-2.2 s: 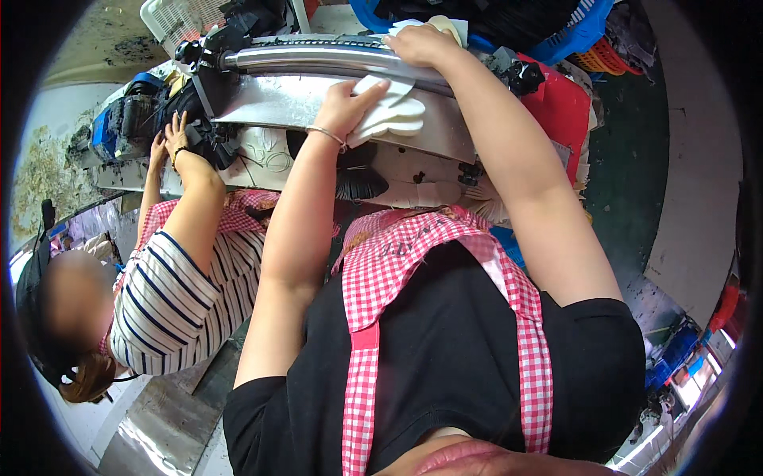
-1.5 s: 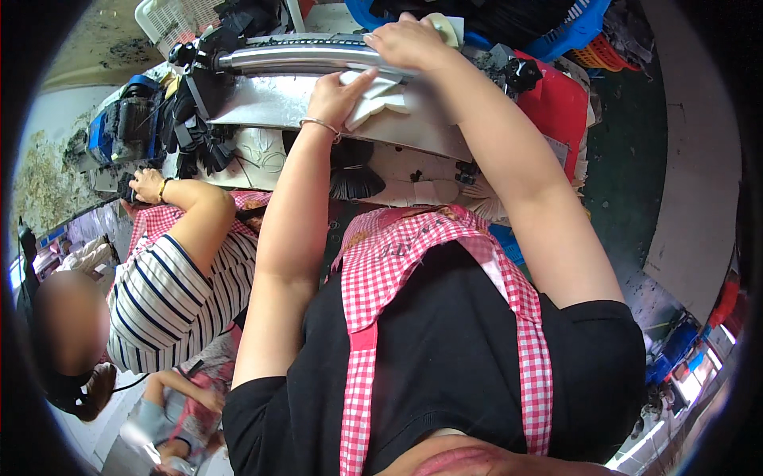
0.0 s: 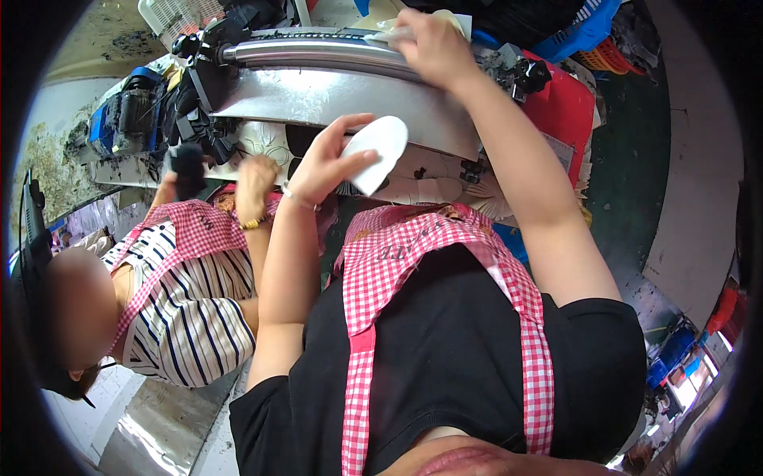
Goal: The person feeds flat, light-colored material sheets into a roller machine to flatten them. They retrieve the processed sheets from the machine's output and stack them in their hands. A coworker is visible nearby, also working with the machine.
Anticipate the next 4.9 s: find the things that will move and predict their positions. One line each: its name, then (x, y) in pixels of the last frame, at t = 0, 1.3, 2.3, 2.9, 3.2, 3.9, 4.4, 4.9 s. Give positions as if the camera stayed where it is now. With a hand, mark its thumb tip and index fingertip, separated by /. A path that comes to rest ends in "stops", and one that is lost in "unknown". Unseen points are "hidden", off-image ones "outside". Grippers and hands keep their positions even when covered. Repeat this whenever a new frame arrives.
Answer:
stack of white rounded sheets: (377, 152) (402, 130) hidden hidden hidden hidden hidden hidden
bundle of cream and white sheets: (489, 196) (489, 196) (508, 197) (541, 278) (532, 281) (540, 267) (561, 264) (552, 291)
left hand: (376, 145)/(378, 133) (398, 137)/(404, 139) (465, 200)/(458, 191) (491, 276)/(501, 211) (489, 279)/(505, 227) (476, 244)/(468, 209) (468, 222)/(459, 193) (520, 269)/(511, 234)
right hand: (396, 48)/(396, 41) (393, 41)/(405, 35) (514, 208)/(519, 200) (530, 236)/(522, 230) (514, 253)/(506, 250) (531, 273)/(530, 266) (520, 316)/(529, 311) (564, 271)/(581, 241)

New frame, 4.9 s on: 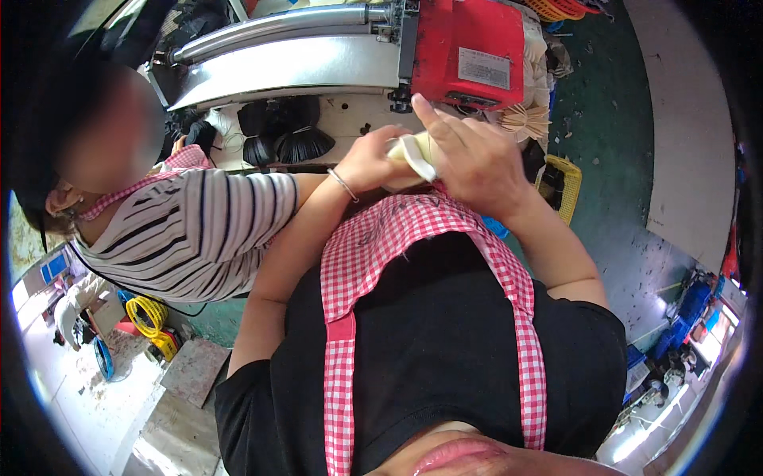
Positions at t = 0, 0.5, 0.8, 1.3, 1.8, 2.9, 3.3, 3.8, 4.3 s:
bundle of cream and white sheets: (416, 156) (467, 165) (486, 233) (474, 239) (433, 216) (346, 201) (336, 199) (300, 209) (280, 215)
left hand: (417, 168)/(408, 141) (438, 177)/(436, 157) (464, 250)/(471, 208) (431, 244)/(452, 224) (392, 224)/(417, 207) (274, 152)/(289, 147) (278, 196)/(308, 180) (221, 193)/(234, 185) (179, 138)/(189, 128)
right hand: (440, 142)/(426, 94) (469, 216)/(461, 178) (486, 234)/(500, 200) (508, 235)/(511, 229) (496, 156)/(513, 164) (408, 152)/(407, 154) (312, 170)/(315, 168) (259, 178)/(258, 182) (290, 167)/(285, 161)

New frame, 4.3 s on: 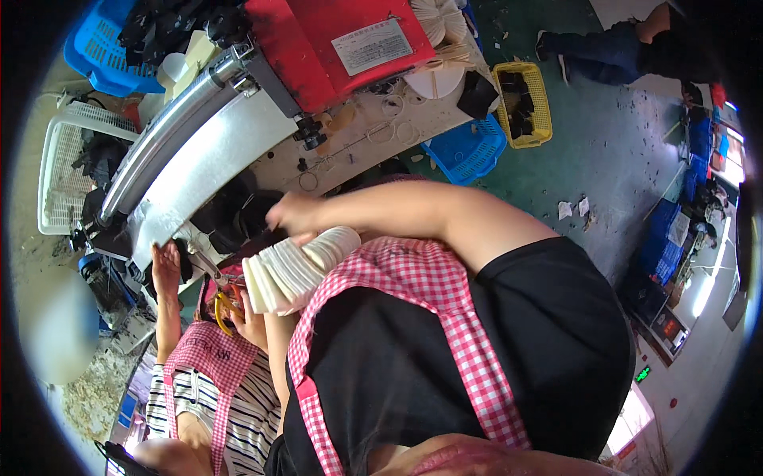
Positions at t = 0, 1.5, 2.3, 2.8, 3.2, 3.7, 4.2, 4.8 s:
bundle of cream and white sheets: (298, 270) (326, 196) hidden hidden hidden (357, 174) (354, 194) (211, 185)
left hand: (159, 258)/(162, 243) (339, 213)/(316, 166) (338, 210)/(334, 188) (341, 210)/(338, 192) (340, 206)/(342, 189) (339, 234)/(341, 213) (341, 288)/(366, 246) (207, 188)/(183, 173)
right hand: (285, 236)/(277, 231) (343, 204)/(329, 190) (354, 189)/(342, 167) (361, 186)/(343, 170) (352, 179)/(331, 163) (348, 183)/(334, 168) (358, 181)/(332, 162) (186, 158)/(177, 150)

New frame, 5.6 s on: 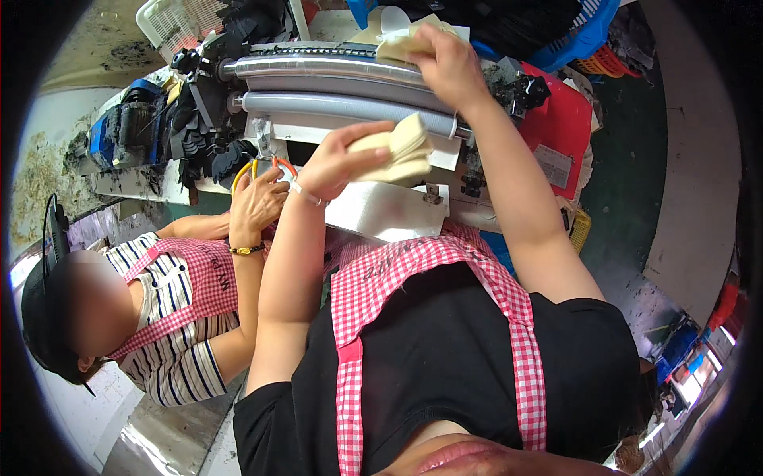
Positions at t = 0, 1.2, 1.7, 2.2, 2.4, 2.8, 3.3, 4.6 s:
bundle of cream and white sheets: (395, 150) (390, 149) (399, 151) (372, 191) (363, 154) (369, 161) (376, 135) (357, 121)
left hand: (390, 152)/(392, 128) (380, 131)/(386, 131) (396, 138)/(392, 112) (370, 180)/(370, 146) (361, 149)/(347, 124) (362, 142)/(367, 135) (371, 122)/(372, 107) (353, 113)/(355, 120)
right hand: (411, 59)/(416, 51) (392, 109)/(393, 84) (395, 60)/(399, 49) (386, 95)/(378, 88) (373, 119)/(368, 111) (376, 114)/(367, 104) (373, 50)/(377, 41) (382, 70)/(376, 64)

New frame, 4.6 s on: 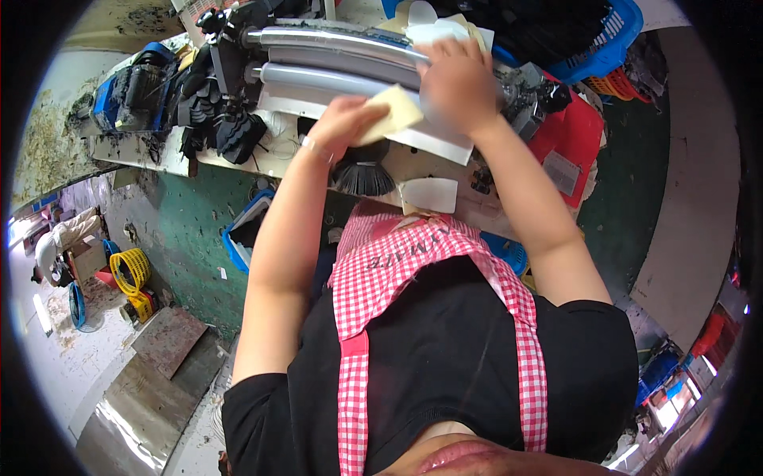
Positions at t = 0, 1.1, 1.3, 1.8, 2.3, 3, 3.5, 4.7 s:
stack of white sheets with cream backing: (428, 195) (436, 197) (435, 204) (437, 193) (440, 238) (444, 251) (408, 168) (386, 204)
left hand: (386, 106)/(385, 113) (427, 202)/(427, 180) (429, 205)/(430, 184) (430, 178)/(428, 157) (435, 238)/(442, 220) (423, 204)/(429, 197) (407, 109)/(401, 106) (378, 131)/(384, 133)
right hand: (426, 66)/(420, 58) (427, 121)/(416, 110) (427, 183)/(422, 153) (444, 174)/(447, 166) (447, 245)/(454, 219) (460, 169)/(448, 157) (415, 47)/(402, 38) (399, 90)/(388, 66)

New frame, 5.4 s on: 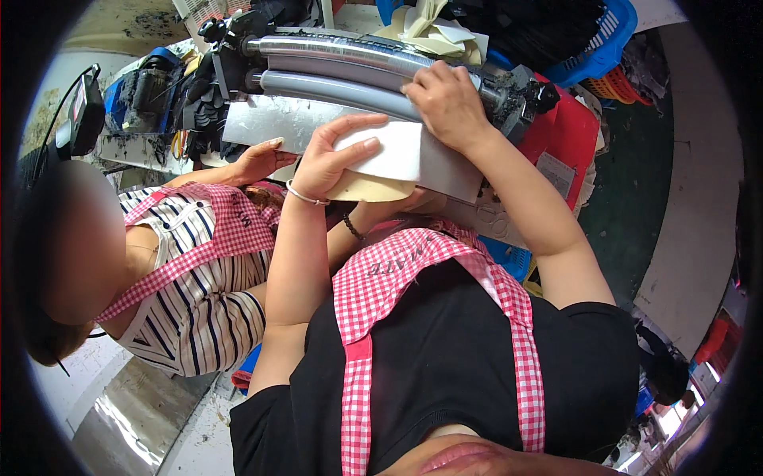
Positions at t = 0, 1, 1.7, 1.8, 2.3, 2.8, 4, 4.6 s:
stack of white sheets with cream backing: (379, 159) (402, 134) (404, 169) (402, 160) (403, 144) (385, 167) hidden hidden
left hand: (376, 142)/(383, 118) (398, 117)/(395, 129) (405, 159)/(408, 134) (405, 149)/(406, 125) (405, 118)/(406, 134) (386, 147)/(392, 148) (415, 152)/(406, 145) (431, 192)/(430, 175)
right hand: (411, 101)/(410, 87) (419, 71)/(399, 58) (437, 116)/(436, 107) (430, 126)/(428, 112) (422, 78)/(414, 65) (427, 121)/(428, 116) (417, 46)/(418, 46) (444, 145)/(442, 130)

